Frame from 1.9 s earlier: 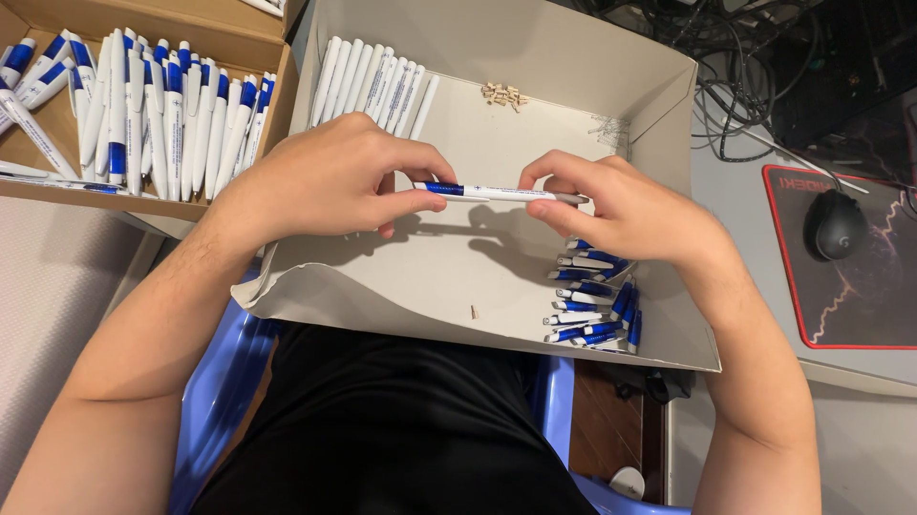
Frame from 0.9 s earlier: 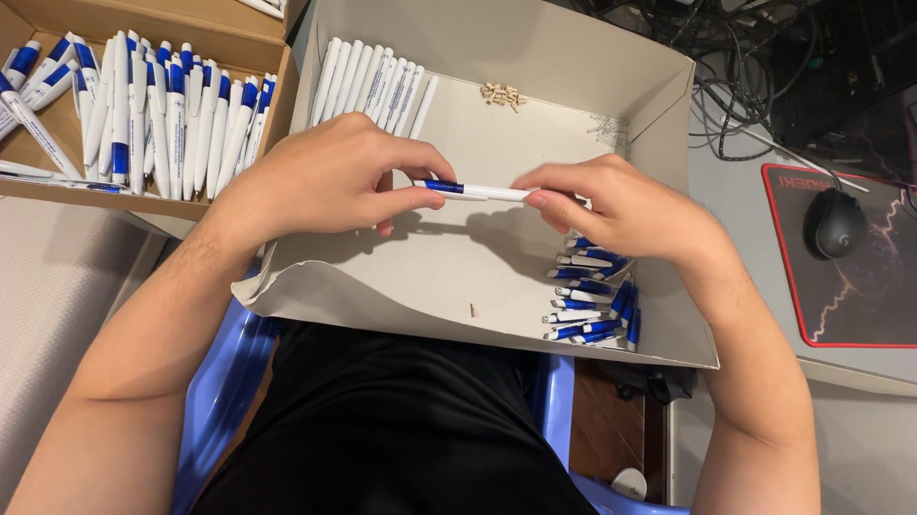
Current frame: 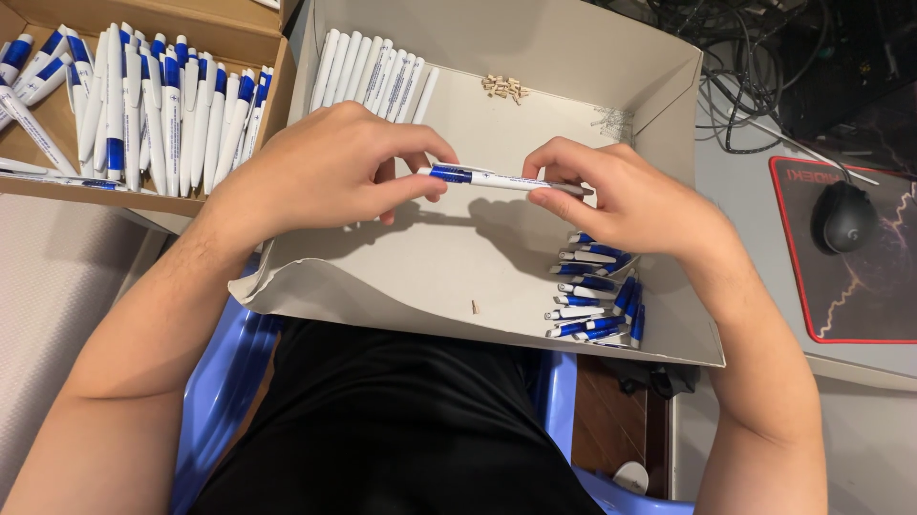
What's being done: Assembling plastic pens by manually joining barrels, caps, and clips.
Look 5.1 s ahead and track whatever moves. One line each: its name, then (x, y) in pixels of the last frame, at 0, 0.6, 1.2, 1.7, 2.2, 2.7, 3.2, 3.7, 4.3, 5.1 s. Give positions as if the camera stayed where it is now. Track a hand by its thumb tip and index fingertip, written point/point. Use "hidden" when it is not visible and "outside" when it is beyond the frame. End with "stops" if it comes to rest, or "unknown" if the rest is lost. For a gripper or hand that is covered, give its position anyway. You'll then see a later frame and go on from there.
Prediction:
white pen barrel: (530, 185) (530, 185) (532, 180) (555, 152) (605, 136) (588, 138) (583, 146) (589, 150) (564, 157) (542, 163)
blue pen cap with white clip: (449, 173) (449, 173) (456, 166) (438, 114) (477, 169) (527, 235) (602, 228) stops
small beige plastic plunger: hidden hidden hidden (493, 124) (556, 101) (541, 105) (531, 117) (533, 124) (510, 125) (472, 127)
left hand: (439, 187)/(446, 184) (439, 190)/(447, 178) (436, 159)/(425, 200) (434, 132)/(428, 115) (461, 183)/(467, 170) (522, 236)/(504, 226) (567, 264)/(566, 233) (511, 210)/(531, 207) (480, 142)/(456, 164) (476, 137)/(468, 157)
right hand: (535, 196)/(532, 186) (538, 197)/(533, 184) (539, 192)/(537, 183) (570, 169)/(564, 162) (615, 153)/(612, 145) (601, 159)/(600, 151) (597, 163)/(592, 156) (600, 166)/(599, 152) (571, 172)/(567, 155) (555, 181)/(550, 167)

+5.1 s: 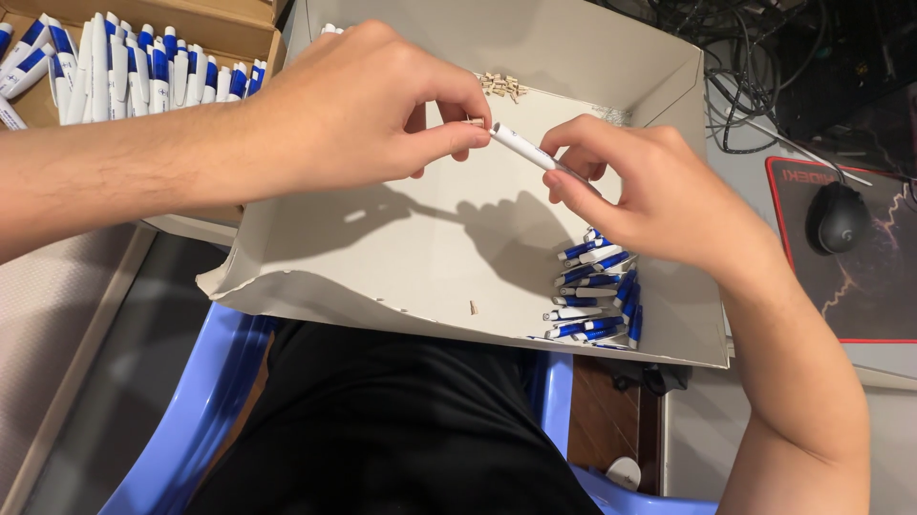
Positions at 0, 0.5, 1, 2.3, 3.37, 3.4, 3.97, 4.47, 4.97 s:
white pen barrel: (545, 160) (544, 161) (567, 167) (595, 167) (635, 146) (635, 143) (624, 147) (625, 131) (595, 136)
thin white ink refill: (489, 130) (481, 129) (463, 127) (377, 228) (340, 272) stops
small beige plastic plunger: (474, 123) (464, 116) (396, 96) hidden hidden hidden hidden hidden hidden
left hand: (478, 133)/(470, 154) (460, 119)/(462, 137) (397, 104)/(393, 129) (308, 168)/(265, 192) (510, 90)/(492, 77) (514, 90)/(494, 74) (494, 75)/(490, 62) (529, 151)/(561, 106) (523, 157)/(521, 168)
right hand: (557, 179)/(552, 165) (554, 179)/(545, 160) (579, 184)/(572, 169) (601, 183)/(599, 175) (641, 161)/(633, 152) (643, 161)/(634, 151) (633, 163)/(625, 154) (639, 137)/(624, 128) (625, 138)/(597, 125)

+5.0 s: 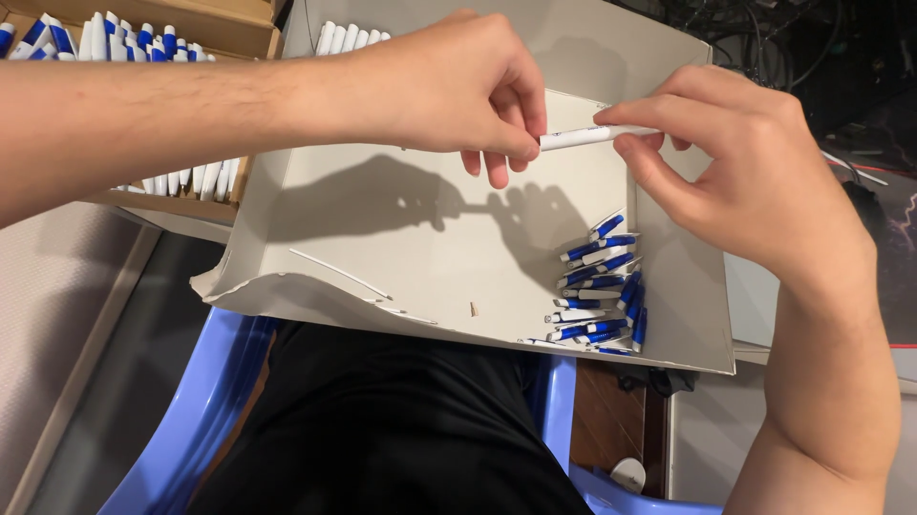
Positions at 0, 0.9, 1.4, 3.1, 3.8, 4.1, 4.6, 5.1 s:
white pen barrel: (599, 134) (594, 142) (547, 133) (412, 123) (416, 108) (433, 99) stops
left hand: (525, 156)/(523, 167) (560, 158)/(553, 173) (563, 145)/(546, 159) (387, 72)/(417, 124) (377, 57)/(423, 90) unknown
right hand: (630, 136)/(601, 123) (598, 158)/(591, 119) (571, 131)/(574, 125) (599, 121)/(597, 126) (600, 132)/(596, 138) (620, 149)/(610, 147) (601, 160)/(594, 158) (589, 178)/(580, 177)

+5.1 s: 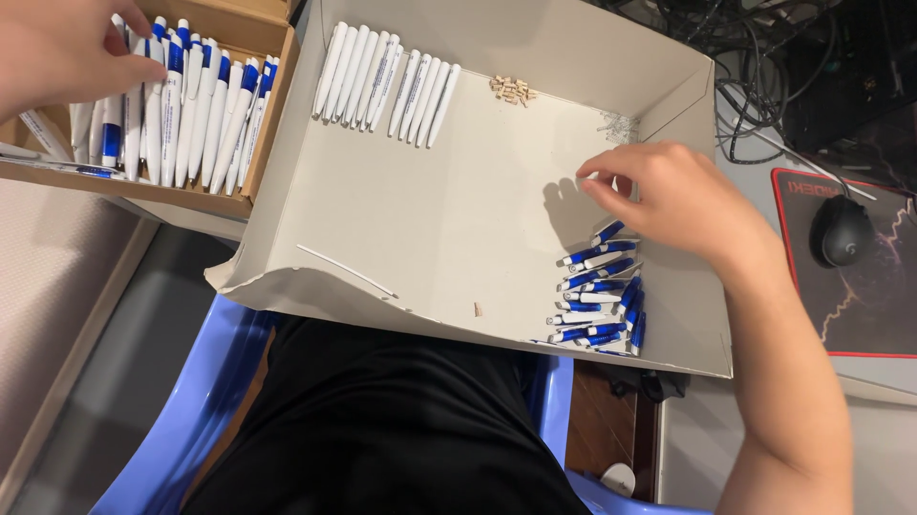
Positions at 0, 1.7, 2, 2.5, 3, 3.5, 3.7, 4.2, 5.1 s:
white pen barrel: (170, 129) (474, 36) (557, 159) (537, 186) (540, 192) (539, 192) (539, 193) (540, 190) (560, 181)
blue pen cap with white clip: (175, 56) hidden (462, 128) (456, 185) (460, 182) stops
left hand: (165, 72)/(140, 42) (382, 61)/(376, 46) (482, 147)/(450, 128) (450, 216)/(459, 191) (463, 195)/(467, 187) (459, 188)/(442, 208) (461, 189)/(430, 215) (464, 192)/(443, 206) (467, 188)/(472, 182)
right hand: (595, 184)/(586, 183) (643, 119)/(596, 129) (577, 169)/(552, 143) (564, 179)/(564, 203) (552, 197)/(548, 200) (561, 191)/(559, 218) (559, 193)/(557, 219) (556, 191)/(550, 214) (560, 189)/(554, 211)

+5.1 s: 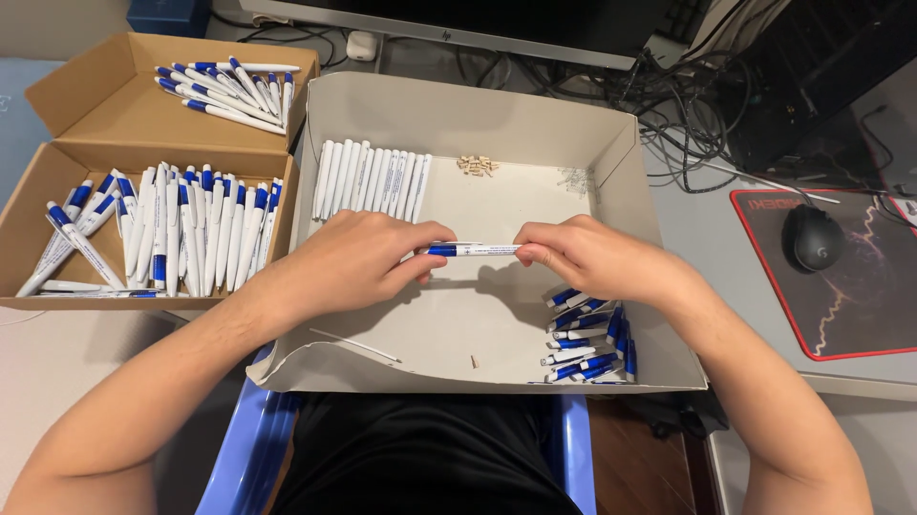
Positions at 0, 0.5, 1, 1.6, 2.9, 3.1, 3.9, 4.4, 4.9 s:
left hand: (440, 262)/(447, 256) (442, 259)/(426, 276) (441, 258)/(426, 281) (444, 271)/(442, 263) (443, 261)/(438, 273) stops
right hand: (525, 248)/(526, 267) (524, 245)/(525, 266) (522, 251)/(522, 273) (521, 256)/(516, 274) (519, 265)/(514, 265) (518, 257)/(514, 270) (520, 261)/(521, 264) stops

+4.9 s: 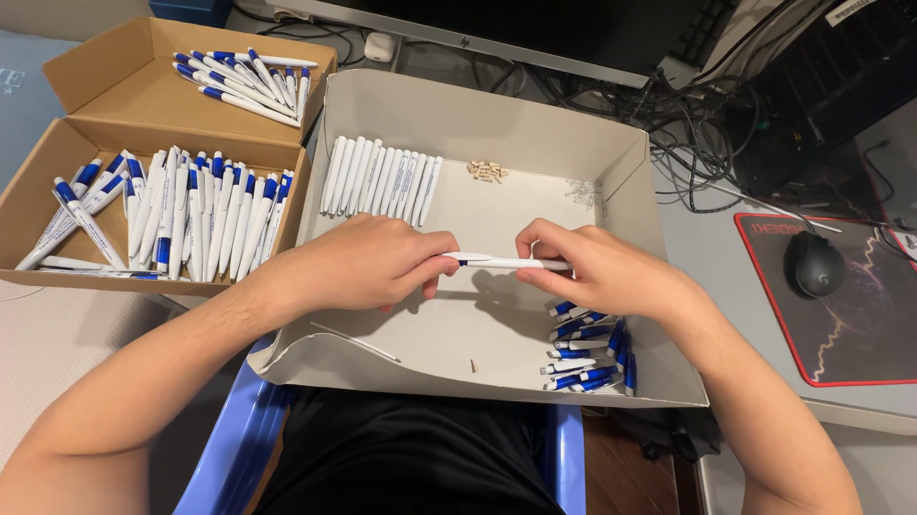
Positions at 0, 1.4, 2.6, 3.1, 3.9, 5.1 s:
white pen barrel: (517, 263) (518, 262) (522, 256) (520, 254) (520, 250) (570, 186)
blue pen cap with white clip: (454, 259) (461, 261) (458, 251) (461, 248) (467, 237) (462, 225)
left hand: (444, 259)/(443, 278) (451, 259)/(457, 273) (452, 260)/(455, 249) (448, 233)/(438, 268) (447, 232)/(450, 247) (450, 231)/(455, 219)
right hand: (525, 273)/(526, 267) (526, 270)/(520, 264) (527, 263)/(511, 260) (527, 260)/(511, 259) (529, 258)/(513, 257) (573, 201)/(565, 216)

